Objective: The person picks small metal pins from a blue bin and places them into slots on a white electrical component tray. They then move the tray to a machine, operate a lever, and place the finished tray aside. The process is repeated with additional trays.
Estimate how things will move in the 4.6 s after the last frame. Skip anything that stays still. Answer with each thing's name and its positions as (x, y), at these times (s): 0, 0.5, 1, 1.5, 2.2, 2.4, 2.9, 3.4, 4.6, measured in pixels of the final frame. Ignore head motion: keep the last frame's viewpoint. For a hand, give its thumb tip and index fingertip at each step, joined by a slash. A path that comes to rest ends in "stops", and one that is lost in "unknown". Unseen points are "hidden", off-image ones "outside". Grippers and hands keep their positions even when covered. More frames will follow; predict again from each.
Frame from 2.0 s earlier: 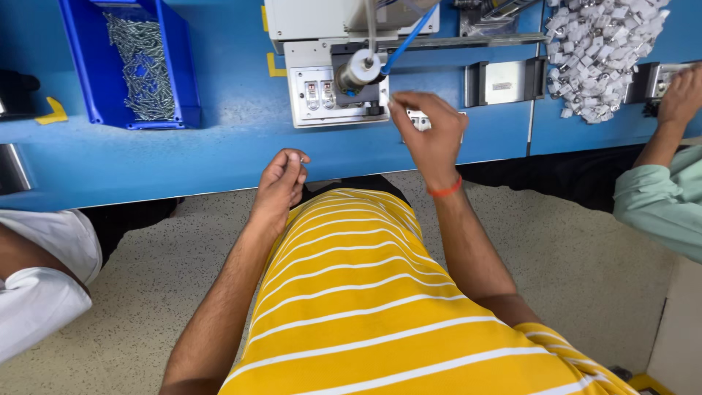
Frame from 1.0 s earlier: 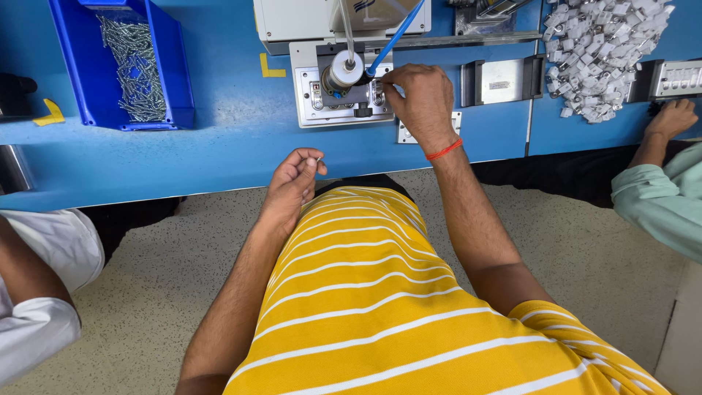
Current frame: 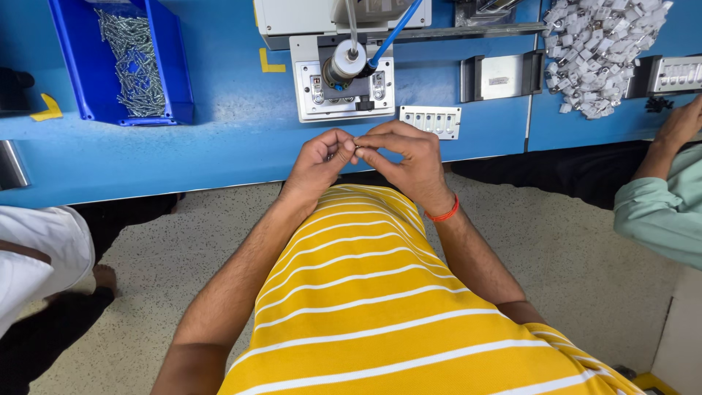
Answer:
small bunch of metal pins: (353, 144) (310, 166) (304, 161) (309, 161) (309, 162) (309, 153) (303, 161) (281, 142) (281, 136)
left hand: (354, 142)/(358, 151) (318, 174)/(319, 148) (318, 170)/(311, 131) (318, 171)/(311, 123) (315, 171)/(317, 122) (311, 161)/(309, 150) (290, 163)/(300, 157) (283, 150)/(284, 142) (279, 139)/(283, 132)
right hand: (359, 154)/(357, 142) (388, 82)/(390, 74) (385, 87)/(386, 79) (385, 85)/(388, 68) (315, 165)/(315, 155) (317, 156)/(317, 148) (310, 143)/(304, 144) (308, 101)/(310, 91) (286, 123)/(283, 122)

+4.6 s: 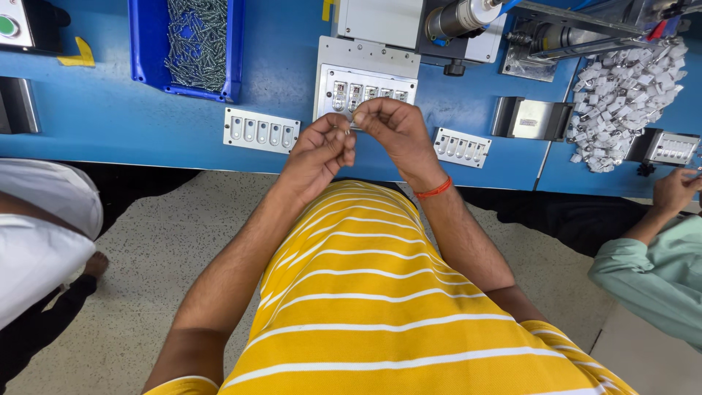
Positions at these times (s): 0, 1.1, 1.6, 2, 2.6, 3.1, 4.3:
white five-slot component tray: (370, 98) (370, 98) (370, 98) (370, 98) (367, 89) (226, 32) outside
flat slotted metal plate: (261, 131) (261, 131) (261, 131) (261, 131) (261, 131) (261, 131) (359, 131)
small bunch of metal pins: (346, 129) (326, 124) (343, 122) (346, 95) hidden hidden hidden
left hand: (343, 133)/(347, 126) (325, 128)/(328, 123) (343, 124)/(348, 120) (322, 115)/(323, 104) (289, 128)/(288, 114) (254, 152)/(252, 140) (277, 145)/(276, 135)
right hand: (360, 119)/(355, 117) (355, 98)/(358, 91) (348, 126)/(349, 113) (347, 94)/(350, 85) (366, 121)/(360, 57) (232, 70)/(211, 3) (374, 147)/(361, 127)

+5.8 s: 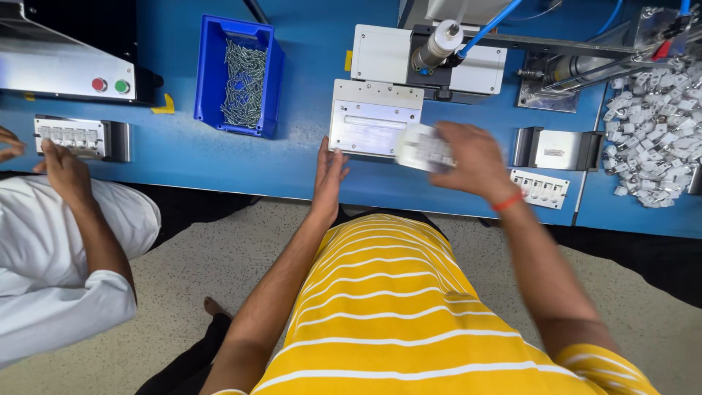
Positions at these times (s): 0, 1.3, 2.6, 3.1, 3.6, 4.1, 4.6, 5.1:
white five-slot component tray: (437, 150) (389, 131) stops
left hand: (337, 151)/(325, 139) (337, 177)/(334, 167) (263, 108)/(255, 93) (250, 102)/(247, 96) (231, 98)/(232, 93) (233, 93)/(239, 81) (239, 96)/(240, 85) (242, 93)/(238, 86)
right hand: (436, 176)/(438, 129) outside (419, 179)/(415, 178) stops

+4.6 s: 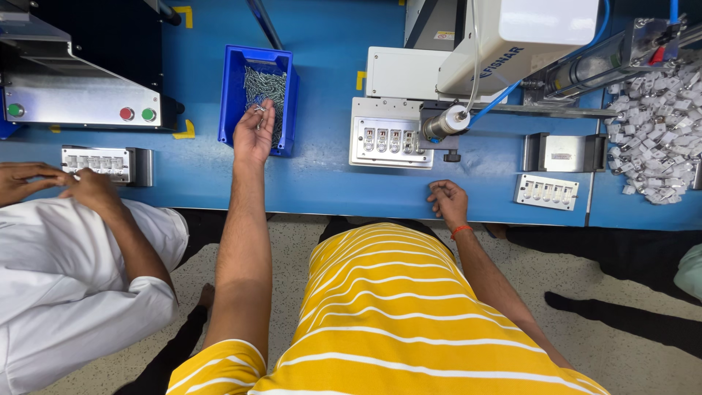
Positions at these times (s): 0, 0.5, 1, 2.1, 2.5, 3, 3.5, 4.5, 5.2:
small bunch of metal pins: (259, 111) (258, 111) (260, 113) (258, 118) (260, 119) (273, 124) (253, 118) (386, 195) (387, 185)
left hand: (258, 114)/(257, 103) (260, 110)/(255, 104) (262, 110)/(257, 108) (252, 111)/(259, 105) (251, 110)/(259, 102) (278, 130)/(274, 121) (259, 116)/(257, 113) (399, 198)/(401, 195) (393, 187)/(402, 183)
right hand: (435, 188)/(430, 187) (433, 187)/(430, 186) (433, 187)/(429, 185) (433, 187)/(430, 186) (433, 188)/(430, 186) (434, 187)/(431, 186) (434, 187)/(431, 186) (410, 197)/(406, 189) (489, 129)/(493, 125)

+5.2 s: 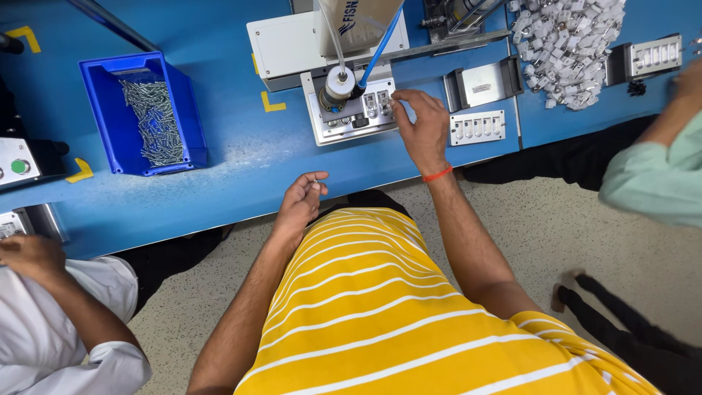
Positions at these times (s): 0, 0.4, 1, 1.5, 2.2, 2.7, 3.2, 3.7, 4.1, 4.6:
small bunch of metal pins: (313, 184) (309, 187) (320, 192) (326, 186) (297, 180) (301, 181) (304, 179) (290, 206) (279, 192) (280, 188)
left hand: (319, 185)/(328, 178) (321, 188)/(325, 183) (336, 191)/(335, 185) (328, 184)/(332, 185) (299, 183)/(307, 174) (305, 186)/(314, 180) (313, 180)/(320, 181) (292, 203)/(289, 178) (290, 195)/(277, 164) (294, 195)/(291, 161)
right hand: (393, 102)/(396, 97) (388, 100)/(389, 97) (343, 193)/(334, 180) (337, 190)/(337, 182) (331, 122)/(331, 115) (315, 153)/(312, 139) (313, 183)/(307, 174) (310, 131)/(309, 124) (293, 161)/(281, 147) (295, 205)/(285, 196)

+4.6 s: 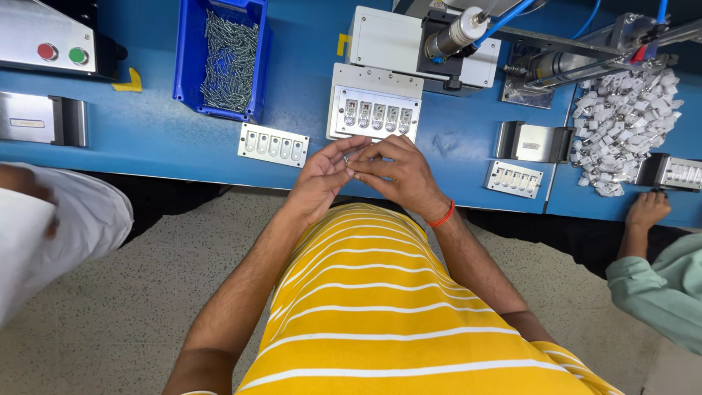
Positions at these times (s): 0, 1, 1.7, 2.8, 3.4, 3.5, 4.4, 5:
small bunch of metal pins: (347, 160) (343, 157) (355, 154) (341, 137) (347, 133) (344, 134) (347, 146) (347, 151)
left hand: (355, 172)/(361, 139) (348, 162)/(350, 148) (352, 164)/(350, 148) (338, 144)/(337, 130) (346, 143)/(345, 130) (340, 141)/(341, 128) (347, 152)/(339, 136) (349, 153)/(343, 143)
right hand: (358, 181)/(354, 168) (372, 112)/(375, 106) (360, 161)/(359, 152) (347, 141)/(352, 137) (350, 135)/(358, 142) (345, 142)/(350, 139) (347, 151)/(353, 142) (353, 148)/(354, 144)

